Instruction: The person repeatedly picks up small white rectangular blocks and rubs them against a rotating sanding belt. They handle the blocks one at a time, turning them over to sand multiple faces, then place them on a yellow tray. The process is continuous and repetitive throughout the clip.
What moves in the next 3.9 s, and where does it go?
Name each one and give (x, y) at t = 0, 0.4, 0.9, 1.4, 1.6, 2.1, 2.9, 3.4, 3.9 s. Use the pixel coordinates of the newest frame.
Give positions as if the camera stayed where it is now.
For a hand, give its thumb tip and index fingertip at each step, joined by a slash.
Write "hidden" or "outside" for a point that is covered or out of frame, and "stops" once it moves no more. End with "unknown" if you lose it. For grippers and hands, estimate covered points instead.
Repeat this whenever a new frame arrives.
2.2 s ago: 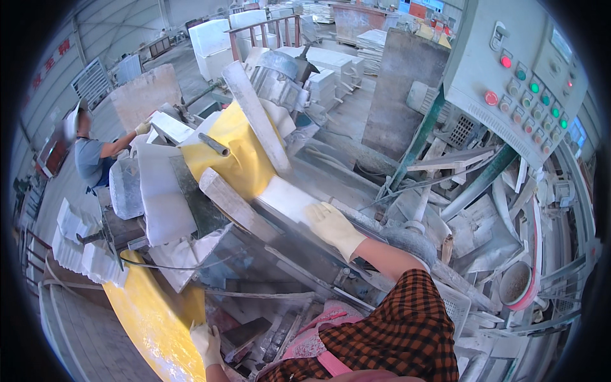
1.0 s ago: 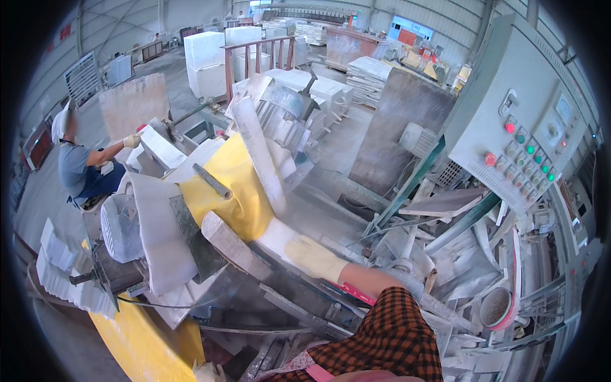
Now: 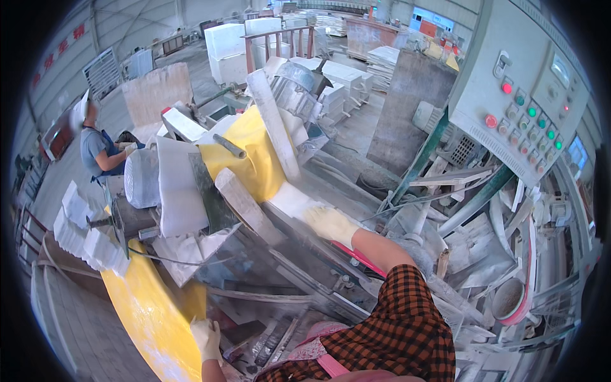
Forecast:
small stack of white stone tiles: (304, 208) (297, 214) (191, 348) (195, 361) (204, 362) (202, 361) (199, 358) (203, 369) (201, 374)
left hand: (215, 321)/(213, 328) (215, 316)/(213, 319) (179, 344)/(175, 333) (188, 345)/(183, 340) (185, 355)/(178, 347) (178, 358)/(186, 351) (209, 353)/(193, 356) (196, 365)/(194, 365) (195, 369)/(190, 368)
right hand: (314, 222)/(307, 213) (305, 208)/(298, 204) (194, 359)/(184, 344) (212, 374)/(204, 357) (210, 376)/(204, 355) (218, 375)/(197, 353) (224, 373)/(213, 364) (283, 277)/(278, 267) (283, 207)/(291, 189)

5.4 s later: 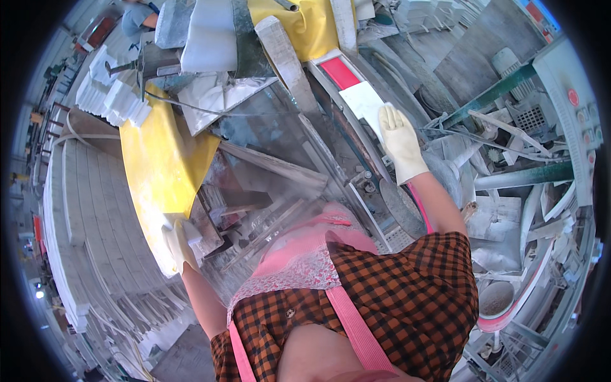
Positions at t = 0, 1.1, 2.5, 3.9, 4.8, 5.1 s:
small stack of white stone tiles: (181, 232) (180, 196) (178, 189) hidden (180, 204) (184, 207)
white stone tile: (368, 105) (279, 110) hidden hidden hidden hidden
left hand: (176, 221)/(175, 220) (188, 198)/(187, 197) (194, 194)/(185, 193) (187, 195)/(181, 194) (189, 213)/(183, 210) (188, 213)/(179, 210)
right hand: (387, 128)/(382, 107) (286, 117)/(276, 102) (199, 184)/(198, 184) (159, 205)/(172, 209) (249, 143)/(251, 128) (366, 133)/(386, 115)

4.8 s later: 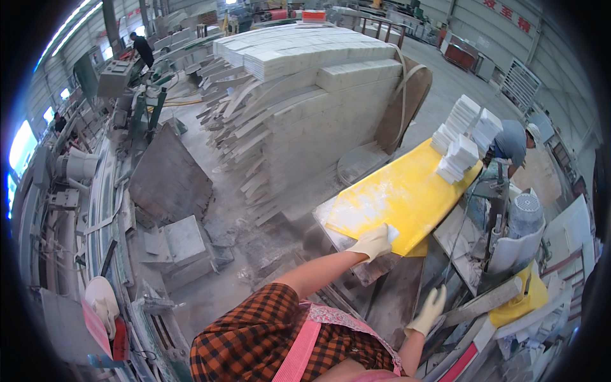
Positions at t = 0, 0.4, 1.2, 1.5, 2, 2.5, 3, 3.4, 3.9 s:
small stack of white stone tiles: (390, 234) (385, 236) (362, 233) (360, 232) (346, 227) (351, 228) (360, 229) (357, 228) (355, 228)
white stone tile: (484, 335) (484, 335) (484, 335) (484, 335) (471, 345) (467, 354) (461, 365) (460, 364) hidden
left hand: (384, 244)/(382, 234) (382, 242)/(380, 229) (374, 236)/(366, 211) (371, 234)/(362, 206) (357, 229)/(345, 200) (362, 231)/(350, 201) (372, 231)/(363, 205) (370, 228)/(361, 203) (368, 228)/(357, 202)
right hand: (436, 291)/(444, 287) (434, 367)/(448, 376) (427, 374)/outside (452, 369)/(449, 375) (480, 315)/(491, 327) (473, 329)/(482, 336) (443, 374)/(461, 365) (450, 363)/(466, 355) (480, 332)/(484, 330)

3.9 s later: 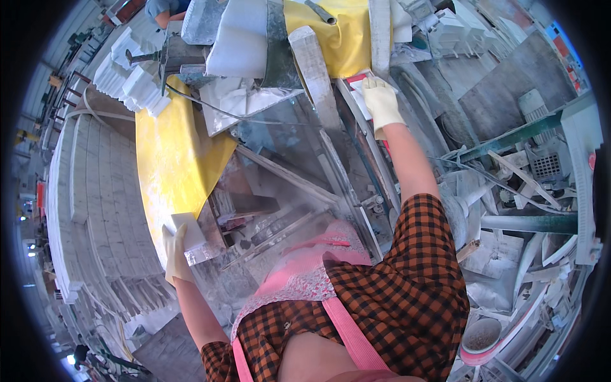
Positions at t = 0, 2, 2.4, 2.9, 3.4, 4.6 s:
small stack of white stone tiles: (185, 233) (192, 219) (191, 220) (190, 219) (189, 235) (140, 69)
white stone tile: hidden (232, 186) (190, 220) hidden hidden hidden
white stone tile: (368, 98) (239, 174) (195, 214) hidden hidden hidden
left hand: (183, 225)/(165, 224) (192, 209)/(177, 210) (178, 208)/(187, 223) (200, 216)/(192, 222) (185, 236)/(184, 237) (122, 73)/(133, 74)
right hand: (365, 90)/(367, 82) (261, 158)/(260, 157) (194, 228)/(199, 204) (201, 247)/(198, 216) (189, 206)/(185, 187) (189, 204)/(183, 185)

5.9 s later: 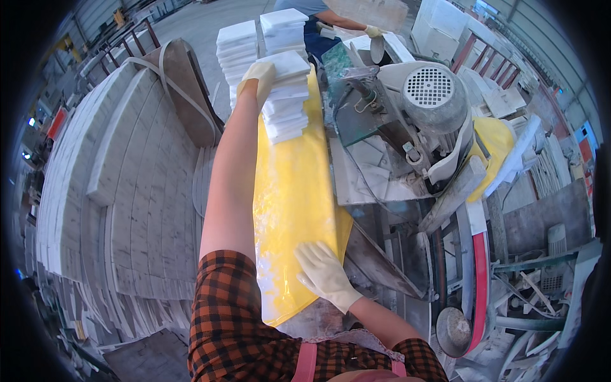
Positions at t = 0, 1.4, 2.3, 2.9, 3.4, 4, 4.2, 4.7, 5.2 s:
left hand: (270, 68)/(267, 73) (302, 290)/(292, 278) (307, 291)/(295, 280) (307, 289)/(295, 279) (315, 294)/(304, 282) (310, 296)/(301, 280) (314, 304)/(305, 284) (307, 300)/(298, 282) (294, 286)/(284, 272)
right hand: (301, 274)/(300, 251) (453, 297)/(453, 296) (452, 293)/(456, 294) (452, 292)/(456, 294) (456, 292)/(458, 292) (453, 296)/(456, 298) (450, 296)/(451, 299) (451, 294)/(450, 294) (451, 294)/(451, 290)

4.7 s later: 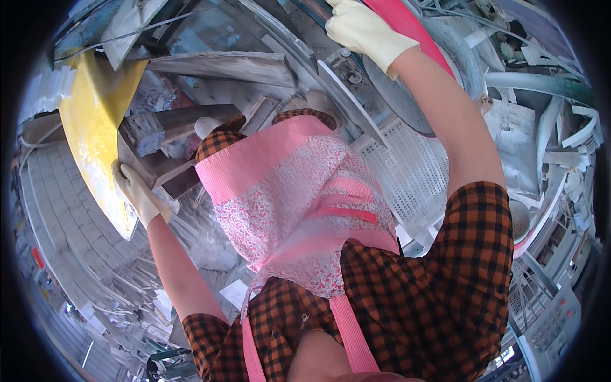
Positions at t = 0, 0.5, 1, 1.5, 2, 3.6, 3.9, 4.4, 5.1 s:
right hand: (336, 29)/(341, 32) (346, 32)/(344, 28) (343, 26)/(347, 25) stops

